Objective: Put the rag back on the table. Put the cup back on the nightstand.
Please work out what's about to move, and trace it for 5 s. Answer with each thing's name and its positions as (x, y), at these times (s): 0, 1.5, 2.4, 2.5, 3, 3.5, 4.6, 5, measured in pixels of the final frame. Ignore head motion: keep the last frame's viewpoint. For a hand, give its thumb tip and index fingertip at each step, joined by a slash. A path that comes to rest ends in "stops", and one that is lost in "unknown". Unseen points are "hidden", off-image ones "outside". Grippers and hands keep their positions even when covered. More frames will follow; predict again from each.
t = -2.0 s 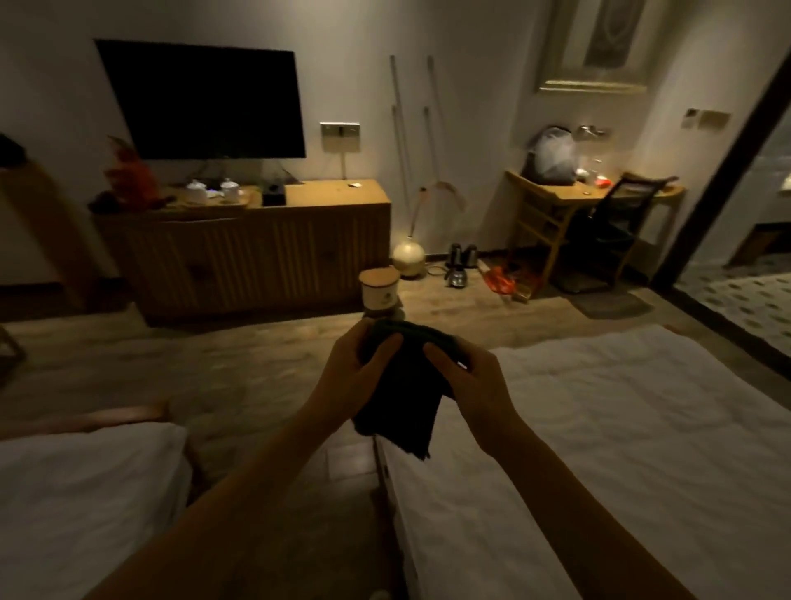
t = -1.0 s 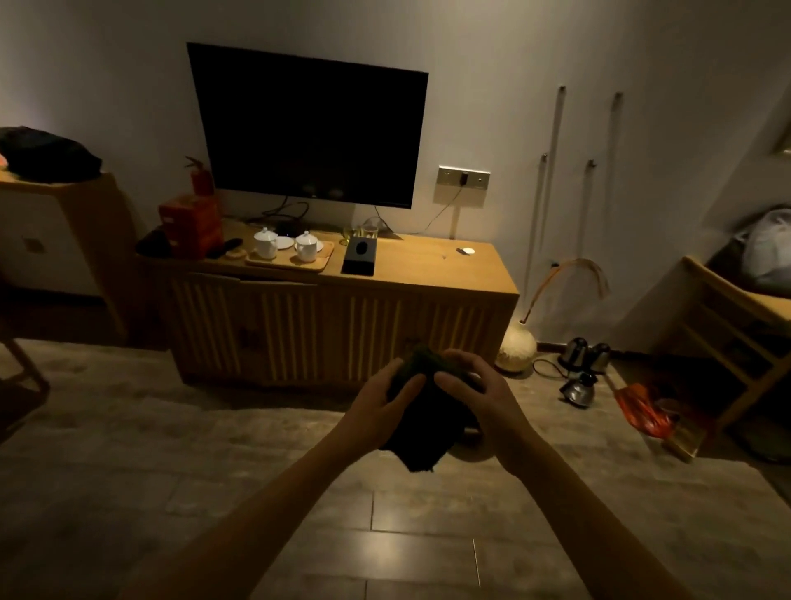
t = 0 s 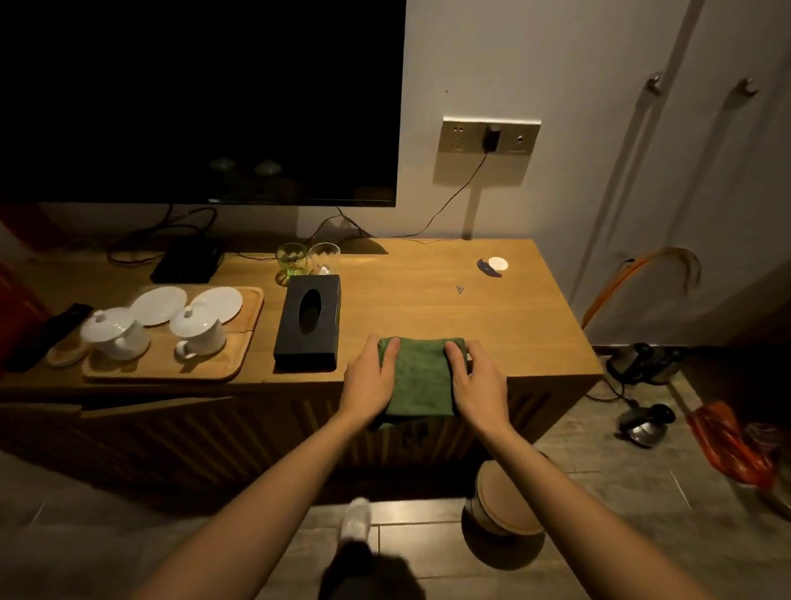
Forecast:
green rag: (421, 377) (410, 332) hidden hidden hidden hidden hidden hidden
left hand: (395, 338)/(389, 353) (584, 473)/(621, 439) unknown
right hand: (451, 343)/(448, 355) (655, 535)/(712, 537) unknown

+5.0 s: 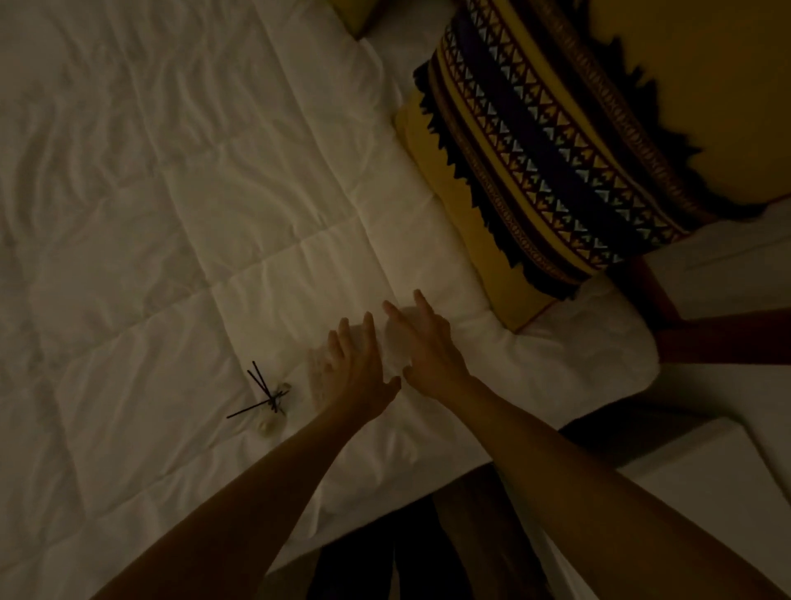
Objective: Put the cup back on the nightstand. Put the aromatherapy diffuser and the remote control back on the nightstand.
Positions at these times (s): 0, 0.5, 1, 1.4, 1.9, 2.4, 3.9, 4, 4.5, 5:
white cup: (356, 346) (391, 352) (604, 443) (741, 516) (754, 504) (757, 502) hidden hidden hidden hidden
white cup: (405, 332) (469, 350) (693, 533) outside outside (786, 549) hidden hidden hidden hidden
reed diffuser with black sticks: (273, 406) (273, 406) (273, 406) (273, 406) (273, 406) (273, 406) (273, 406) (273, 406) (281, 410) (317, 386)
white remote control: (318, 377) (318, 377) (318, 377) (318, 377) (318, 377) (318, 377) (318, 377) (318, 377) (328, 387) (378, 382)
left hand: (401, 374)/(362, 315) (399, 382)/(413, 334) (602, 510)/(625, 459) (708, 560)/(760, 541) (727, 540)/outside (729, 531)/outside (179, 328)/(143, 284) (151, 364)/(126, 327) (280, 419)/(285, 382) (318, 411)/(327, 369)
right hand: (406, 364)/(388, 304) (460, 382)/(451, 324) (641, 535)/(688, 502) outside (753, 594)/outside (749, 574)/outside (373, 437)/(347, 351) (350, 416)/(309, 358) (332, 387)/(307, 383) (388, 391)/(373, 375)

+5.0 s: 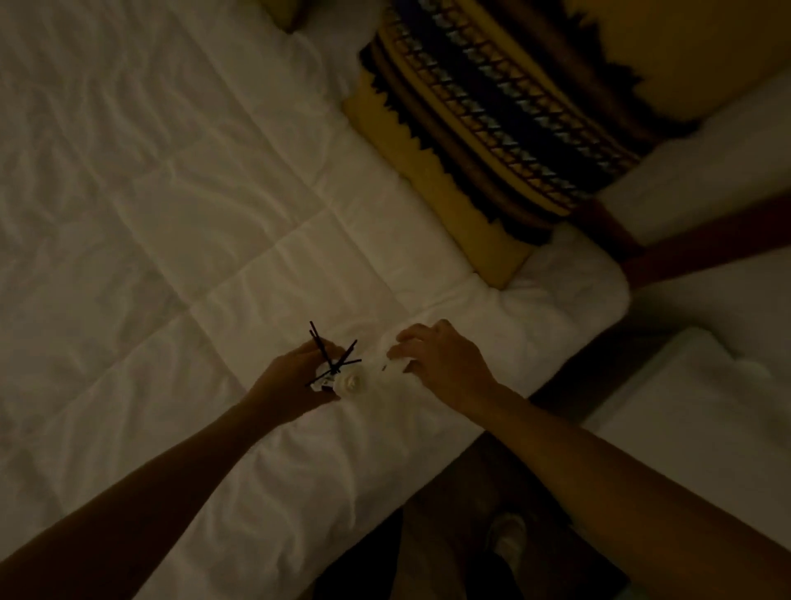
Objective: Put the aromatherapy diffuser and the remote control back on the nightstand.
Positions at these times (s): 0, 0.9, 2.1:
reed diffuser with black sticks: (334, 375) outside outside
white remote control: (393, 360) outside outside
left hand: (342, 398)/(341, 355) outside outside
right hand: (408, 364)/(390, 352) outside outside

